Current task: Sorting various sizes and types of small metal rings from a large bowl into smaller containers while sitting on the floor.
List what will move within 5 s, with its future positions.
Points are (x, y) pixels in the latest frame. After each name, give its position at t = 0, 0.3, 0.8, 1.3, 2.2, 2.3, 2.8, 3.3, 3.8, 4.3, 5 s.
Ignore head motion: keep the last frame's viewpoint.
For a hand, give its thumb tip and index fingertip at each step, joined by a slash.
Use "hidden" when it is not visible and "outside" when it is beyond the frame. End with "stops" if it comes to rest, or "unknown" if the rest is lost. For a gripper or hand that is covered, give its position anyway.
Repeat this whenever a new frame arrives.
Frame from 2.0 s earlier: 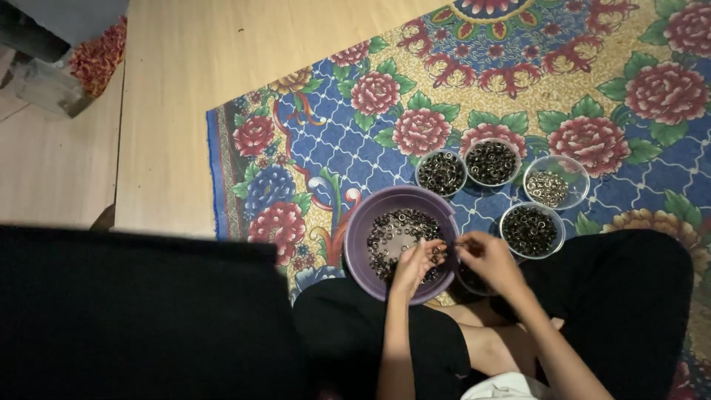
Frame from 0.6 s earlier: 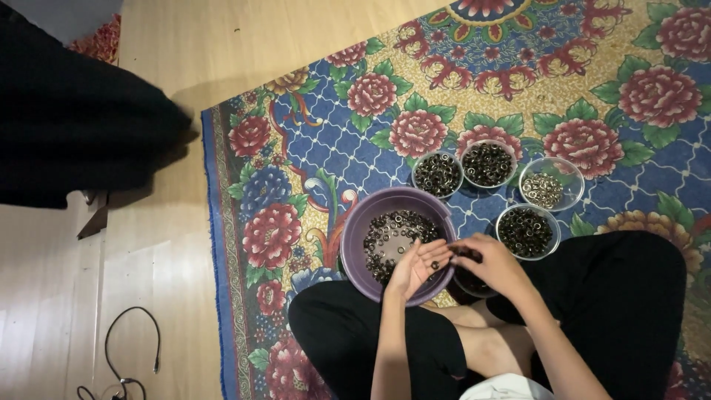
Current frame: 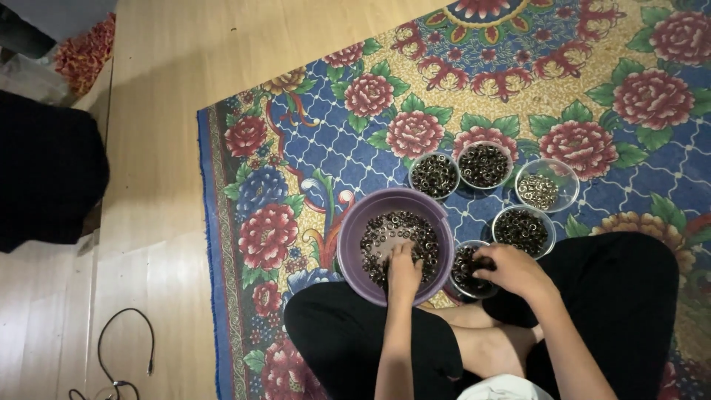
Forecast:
left hand: (423, 262)/(416, 245) (427, 251)/(427, 250) (425, 246)/(436, 244) (434, 247)/(442, 253) (429, 256)/(434, 234) (431, 256)/(437, 235) (425, 246)/(436, 235) (418, 240)/(436, 240) (432, 250)/(436, 265) (402, 238)/(431, 232) (426, 252)/(425, 253)
right hand: (476, 276)/(475, 267) (456, 263)/(452, 252) (442, 253)/(438, 245) (437, 266)/(434, 254) (432, 262)/(426, 256) (432, 261)/(427, 255) (459, 241)/(454, 239) (456, 271)/(455, 267) (442, 261)/(439, 257) (434, 265)/(431, 257) (438, 267)/(432, 251)

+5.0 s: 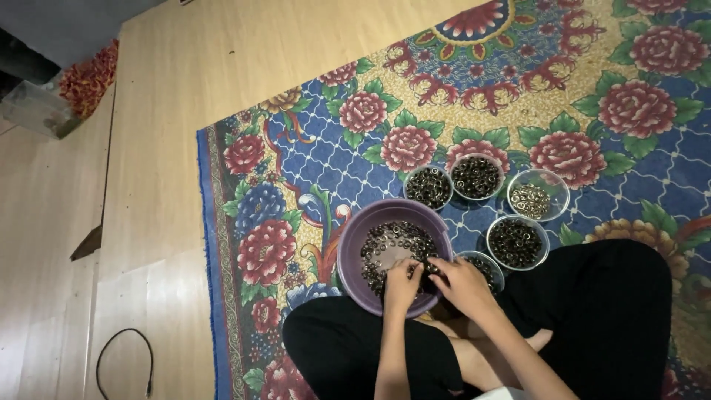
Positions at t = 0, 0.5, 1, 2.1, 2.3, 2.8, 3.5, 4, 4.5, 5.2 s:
left hand: (422, 264)/(420, 266) (432, 267)/(432, 267) (433, 267)/(434, 265) (404, 254)/(410, 258) (404, 253)/(411, 261) (404, 253)/(411, 259) (420, 255)/(425, 258) (441, 272)/(444, 276) (427, 260)/(425, 264) (426, 259)/(424, 263)
right hand: (433, 279)/(427, 263) (437, 272)/(433, 265) (437, 275)/(433, 268) (531, 228)/(536, 226) (539, 230)/(543, 228) (540, 229)/(541, 221) (464, 276)/(465, 258) (444, 277)/(441, 265) (453, 269)/(450, 261) (453, 269)/(451, 260)

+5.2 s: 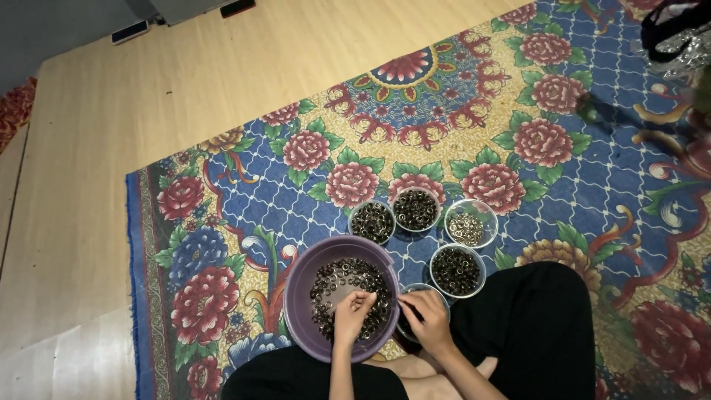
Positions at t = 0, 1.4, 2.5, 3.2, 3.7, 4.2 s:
small metal ring: hidden hidden hidden (360, 304) (377, 309) (379, 305)
left hand: (376, 295)/(374, 300) (371, 297)/(372, 293) (367, 295)/(368, 288) (375, 300)/(374, 287) (393, 310)/(395, 290) (380, 319)/(385, 284)
right hand: (401, 304)/(399, 295) (474, 268)/(474, 256) (471, 262)/(473, 258) (476, 264)/(480, 254) (402, 312)/(396, 300) (412, 307)/(421, 309)

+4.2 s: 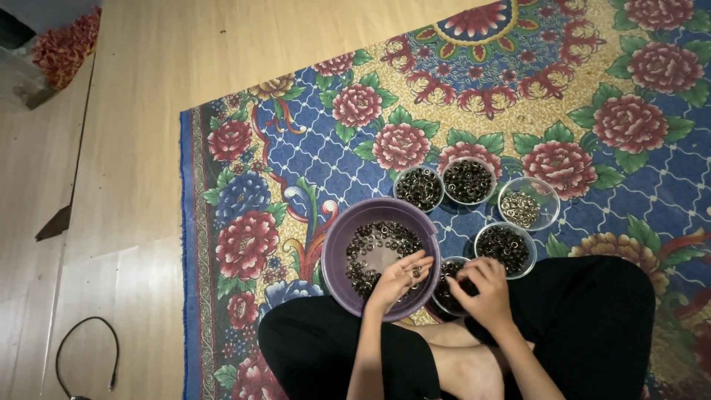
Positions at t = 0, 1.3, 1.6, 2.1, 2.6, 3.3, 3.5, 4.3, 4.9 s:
left hand: (415, 284)/(425, 251) (427, 270)/(428, 265) (431, 274)/(428, 272) (415, 271)/(412, 265) (423, 266)/(422, 262) (435, 274)/(438, 264) (440, 283)/(444, 262) (422, 272)/(422, 264) (428, 272)/(425, 253)
right hand: (451, 279)/(460, 282) (441, 263)/(443, 252) (431, 280)/(424, 270) (474, 285)/(470, 273) (436, 277)/(430, 261) (456, 279)/(452, 274) (487, 271)/(481, 259) (498, 256)/(492, 245) (431, 276)/(425, 266)

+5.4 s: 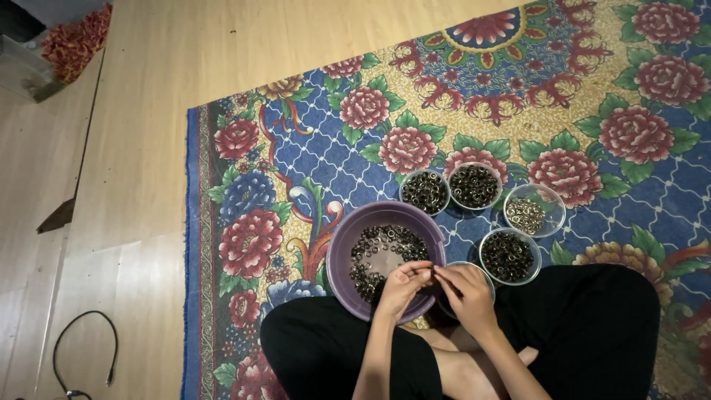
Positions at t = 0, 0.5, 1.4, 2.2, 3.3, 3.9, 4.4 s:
left hand: (431, 276)/(432, 264) (430, 273)/(430, 259) (425, 279)/(422, 273) (422, 266)/(422, 263) (420, 260)/(423, 252) (438, 272)/(440, 260) (424, 265)/(424, 256)
right hand: (439, 279)/(435, 268) (441, 280)/(437, 269) (497, 281)/(494, 273) (432, 272)/(428, 264) (462, 276)/(459, 268) (446, 277)/(442, 268) (547, 218)/(546, 217)

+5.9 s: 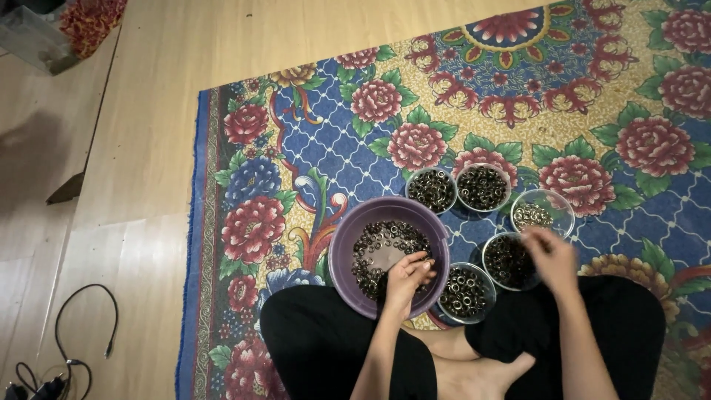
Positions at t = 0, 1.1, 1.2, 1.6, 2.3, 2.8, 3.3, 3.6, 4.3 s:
handful of small metal rings: (429, 264) (416, 270) (415, 270) (414, 267) hidden hidden hidden hidden hidden
left hand: (429, 265)/(424, 253) (391, 251)/(419, 243) (389, 251)/(418, 243) (394, 249)/(421, 240) (449, 280)/(448, 275) (410, 275)/(412, 276) (368, 251)/(354, 222) (372, 259)/(356, 224) (378, 262)/(356, 229)
right hand: (521, 235)/(522, 230) (504, 255)/(507, 246) (485, 262)/(489, 243) (415, 276)/(414, 274) (458, 285)/(456, 277) (518, 245)/(531, 231) (415, 234)/(429, 205) (417, 237)/(429, 206) (417, 241)/(427, 205)

